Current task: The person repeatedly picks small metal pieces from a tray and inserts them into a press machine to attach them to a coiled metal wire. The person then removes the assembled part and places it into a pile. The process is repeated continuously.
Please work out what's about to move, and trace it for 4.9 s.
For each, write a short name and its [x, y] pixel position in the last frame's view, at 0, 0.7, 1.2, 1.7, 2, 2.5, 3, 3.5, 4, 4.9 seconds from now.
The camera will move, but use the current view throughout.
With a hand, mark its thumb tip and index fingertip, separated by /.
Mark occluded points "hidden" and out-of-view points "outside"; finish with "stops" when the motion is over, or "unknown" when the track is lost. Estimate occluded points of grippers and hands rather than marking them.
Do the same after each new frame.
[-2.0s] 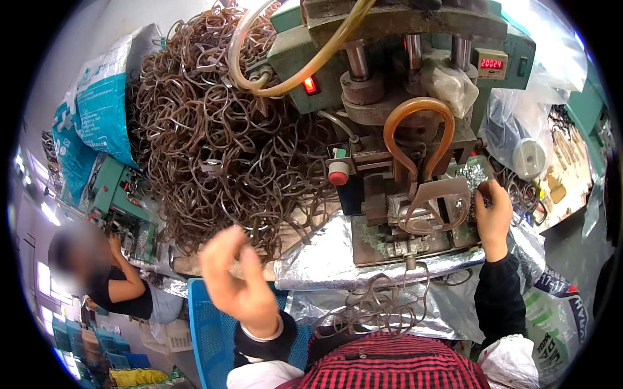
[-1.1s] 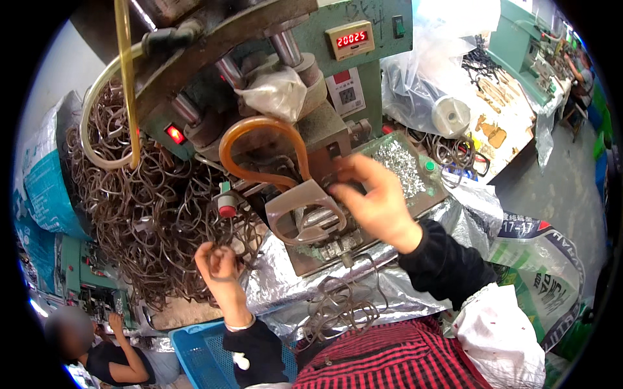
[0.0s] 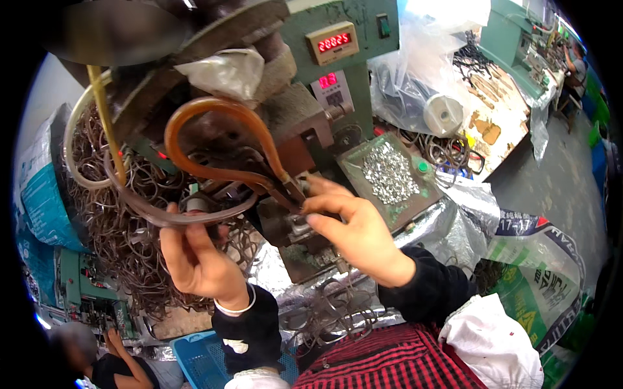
brown plastic eyeglass frame: [177, 214] [289, 227] [312, 220] [312, 220] [312, 220] [297, 221] [339, 331] stops
brown plastic eyeglass frame: hidden hidden hidden hidden [176, 224] [220, 253] [255, 222] [286, 225] [301, 224] [301, 224]
left hand: [191, 228]/[167, 210] [293, 245]/[304, 243] [287, 264]/[287, 250] [190, 206]/[185, 211] [177, 229]/[167, 234] [218, 255]/[192, 240] [272, 254]/[274, 238] [292, 243]/[304, 238] [210, 284]/[205, 275] [200, 233]/[204, 224]
right hand: [315, 222]/[304, 209] [391, 171]/[394, 169] [401, 165]/[399, 158] [386, 175]/[384, 170] [439, 203]/[435, 196] [321, 202]/[322, 172] [358, 204]/[349, 177] [392, 166]/[393, 161] [394, 174]/[397, 172] [361, 200]/[354, 185]

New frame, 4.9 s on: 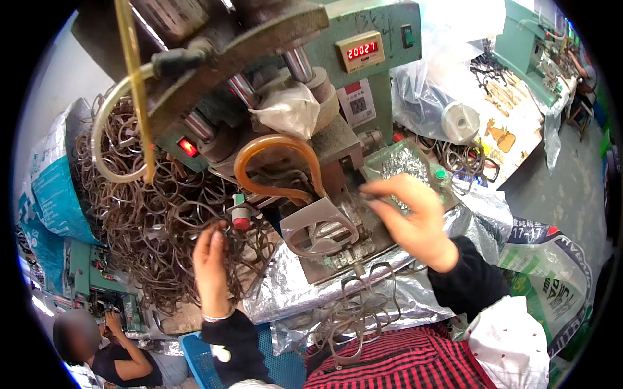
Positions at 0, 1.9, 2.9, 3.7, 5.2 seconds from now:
brown plastic eyeglass frame: [206, 220] [379, 200] [316, 220] hidden hidden
brown plastic eyeglass frame: hidden hidden [173, 222] [309, 230] [346, 209]
left hand: [216, 235]/[220, 226] [178, 290]/[173, 283] [184, 244]/[178, 230] [314, 247]/[324, 242] [250, 263]/[247, 264]
right hand: [378, 206]/[371, 191] [419, 189]/[417, 181] [342, 205]/[342, 184] [427, 210]/[434, 201] [403, 186]/[401, 178]

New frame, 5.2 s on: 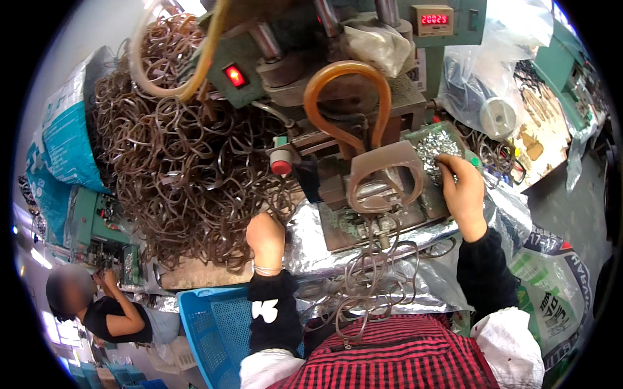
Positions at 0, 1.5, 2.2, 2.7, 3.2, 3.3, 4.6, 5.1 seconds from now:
brown plastic eyeglass frame: [275, 209] [350, 180] [396, 183] [396, 183] [365, 182] [374, 179] hidden hidden
brown plastic eyeglass frame: hidden hidden hidden hidden hidden hidden [287, 181] [339, 198]
left hand: [271, 217]/[267, 218] [353, 204]/[365, 203] [325, 242]/[327, 228] [274, 196]/[279, 190] [270, 196]/[276, 188] [279, 201]/[289, 192] [308, 215]/[309, 200] [359, 207]/[379, 198]
right hand: [446, 167]/[445, 159] [443, 169]/[446, 163] [444, 170]/[448, 164] [453, 167]/[455, 163] [397, 166]/[396, 153] [392, 170]/[395, 146] [447, 167]/[452, 165] [458, 152]/[462, 151]

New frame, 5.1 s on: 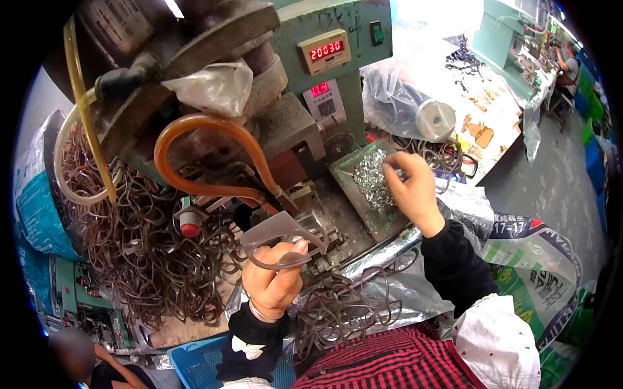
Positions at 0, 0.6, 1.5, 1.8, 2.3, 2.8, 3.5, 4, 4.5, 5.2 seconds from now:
brown plastic eyeglass frame: [283, 240] [340, 212] [293, 227] [320, 213] hidden hidden hidden hidden hidden hidden
brown plastic eyeglass frame: hidden hidden [230, 250] [176, 268] [169, 204] [274, 231] [275, 204] [311, 198] [311, 198] [291, 208]
brown plastic eyeglass frame: hidden hidden hidden hidden hidden hidden hidden hidden [222, 240] [177, 267]
left hand: [294, 252]/[304, 243] [200, 316]/[193, 307] [219, 263]/[215, 251] [199, 272]/[182, 256] [193, 235]/[176, 220] [288, 251]/[296, 247] [290, 253]/[298, 242] [164, 294]/[157, 287] [221, 240]/[219, 244] [191, 278]/[177, 258]
right hand: [390, 167]/[393, 165] [388, 171]/[385, 162] [329, 205]/[321, 189] [316, 206]/[315, 174] [304, 217]/[303, 181] [380, 187]/[383, 180] [390, 166]/[388, 160] [399, 188]/[395, 181] [400, 197]/[398, 191] [312, 209]/[312, 179]

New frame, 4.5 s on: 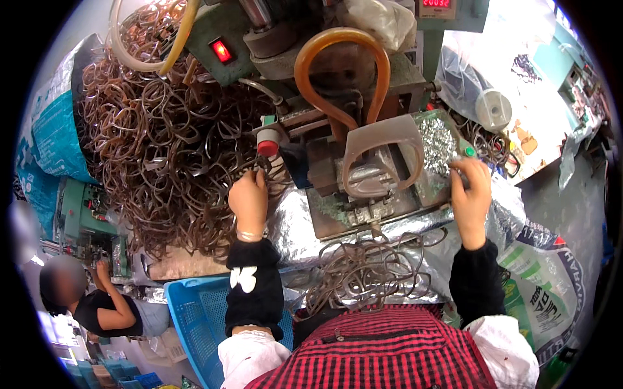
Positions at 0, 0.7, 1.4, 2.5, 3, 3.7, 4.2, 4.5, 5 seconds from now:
brown plastic eyeglass frame: [383, 158] [345, 152] hidden hidden hidden hidden hidden hidden hidden
brown plastic eyeglass frame: [261, 170] [215, 181] [373, 164] [380, 160] [380, 160] hidden hidden hidden hidden
brown plastic eyeglass frame: hidden hidden hidden hidden [255, 180] [207, 193] [256, 98] [252, 98] [222, 103]
small silver metal hinge: hidden hidden hidden hidden [410, 151] [387, 137] [364, 153] [359, 158] [355, 155]
left hand: [256, 172]/[252, 176] [222, 201]/[211, 176] [349, 189]/[365, 182] [257, 171]/[259, 168] [244, 186]/[244, 176] [208, 212]/[203, 195] [262, 143]/[255, 121] [261, 151]/[261, 124] [233, 133]/[211, 102]
right hand: [455, 171]/[455, 164] [380, 153]/[384, 124] [433, 157]/[438, 151] [432, 147]/[431, 140] [423, 164]/[422, 153] [392, 140]/[396, 113] [371, 156]/[375, 121] [368, 161]/[374, 125] [366, 158]/[377, 117]

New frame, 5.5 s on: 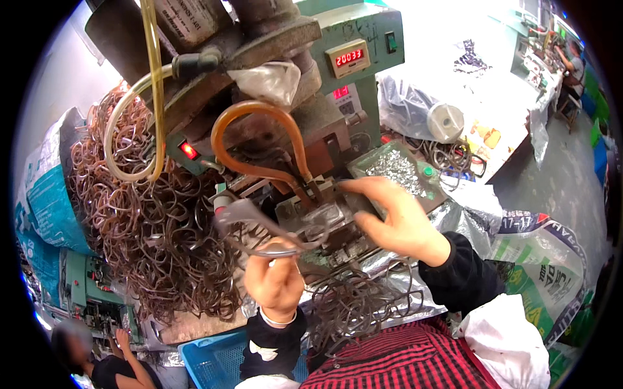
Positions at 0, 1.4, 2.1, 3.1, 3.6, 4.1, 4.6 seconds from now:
brown plastic eyeglass frame: [275, 230] [336, 216] [336, 216] hidden hidden hidden hidden
brown plastic eyeglass frame: hidden hidden [256, 242] [299, 217] [311, 221] [334, 217] [334, 217]
left hand: [285, 249]/[290, 240] [295, 289]/[296, 278] [268, 254]/[262, 255] [299, 247]/[305, 238] [313, 242]/[324, 236] [216, 274]/[213, 261] [245, 256]/[243, 256]
right hand: [370, 219]/[359, 187] [387, 183]/[388, 177] [412, 198]/[410, 194] [374, 200]/[369, 183] [382, 189]/[382, 180] [405, 179]/[405, 171] [424, 195]/[422, 187]

